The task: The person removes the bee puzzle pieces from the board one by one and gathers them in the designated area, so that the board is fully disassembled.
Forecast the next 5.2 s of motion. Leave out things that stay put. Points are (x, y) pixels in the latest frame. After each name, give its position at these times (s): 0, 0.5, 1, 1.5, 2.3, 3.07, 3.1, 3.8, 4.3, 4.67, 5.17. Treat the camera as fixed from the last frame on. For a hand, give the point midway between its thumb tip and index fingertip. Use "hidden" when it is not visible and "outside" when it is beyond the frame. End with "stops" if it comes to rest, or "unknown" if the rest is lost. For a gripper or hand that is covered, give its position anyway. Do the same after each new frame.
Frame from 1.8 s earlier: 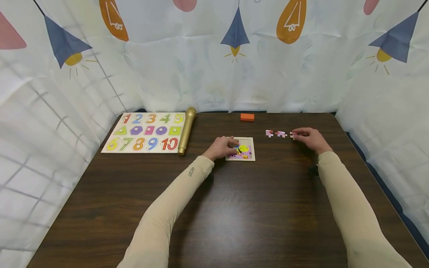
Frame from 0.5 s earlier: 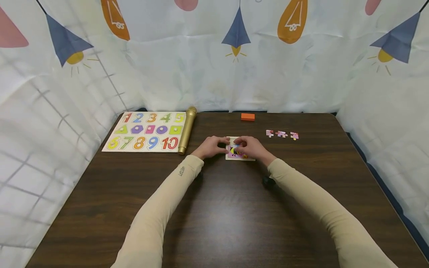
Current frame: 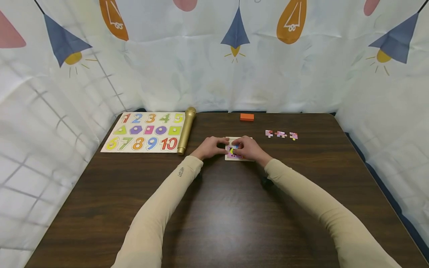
pink puzzle piece with pale bee wing: (231, 148) (231, 148) (231, 147) (231, 147) (231, 147) (231, 147) (231, 147) (231, 148) (231, 147) (232, 147) (246, 142)
right hand: (226, 149) (227, 149) (226, 149) (226, 149) (228, 147) (226, 149) (226, 149) (225, 150) (225, 149) (227, 147) (239, 142)

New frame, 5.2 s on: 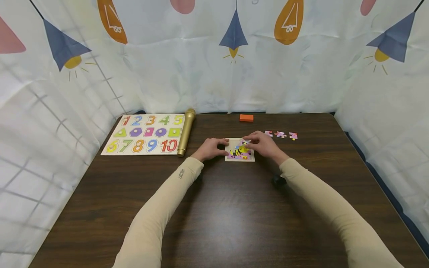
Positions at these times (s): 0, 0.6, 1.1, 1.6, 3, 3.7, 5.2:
pink puzzle piece with pale bee wing: (245, 142) (264, 144) (269, 143) stops
right hand: (239, 143) (259, 144) (265, 144) (265, 144) (266, 145) (263, 141) (231, 150)

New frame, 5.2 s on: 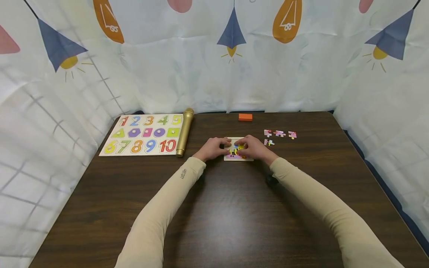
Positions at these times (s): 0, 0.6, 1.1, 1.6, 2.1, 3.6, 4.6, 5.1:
puzzle piece with striped bee body: (237, 148) (237, 148) (237, 148) (237, 148) (237, 148) (238, 145) (280, 142) (279, 143)
right hand: (230, 150) (230, 149) (230, 150) (230, 149) (231, 148) (233, 143) (277, 143) (276, 144)

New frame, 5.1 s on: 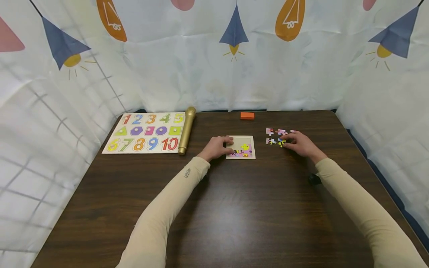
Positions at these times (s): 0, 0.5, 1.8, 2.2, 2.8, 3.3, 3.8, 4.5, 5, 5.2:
right hand: (278, 142) (278, 142) (278, 141) (260, 140) (238, 148) stops

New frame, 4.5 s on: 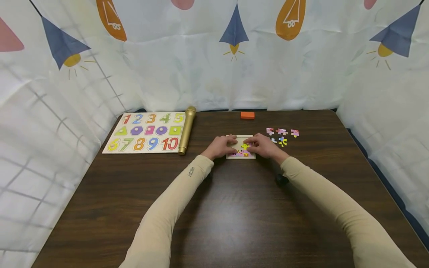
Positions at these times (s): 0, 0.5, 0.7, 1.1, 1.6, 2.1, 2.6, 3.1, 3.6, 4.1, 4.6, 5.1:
puzzle piece with yellow bee face: (246, 147) (246, 146) (245, 146) (246, 146) (245, 146) (245, 145) (255, 142) (293, 138) (296, 142) stops
right hand: (240, 147) (240, 146) (240, 146) (240, 146) (240, 146) (240, 146) (250, 143) (288, 139) stops

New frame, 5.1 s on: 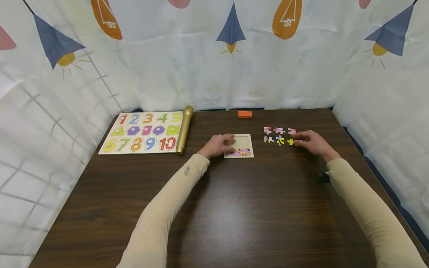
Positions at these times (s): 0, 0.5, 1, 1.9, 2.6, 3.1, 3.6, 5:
right hand: (288, 139) (257, 139) (228, 147) (223, 152) stops

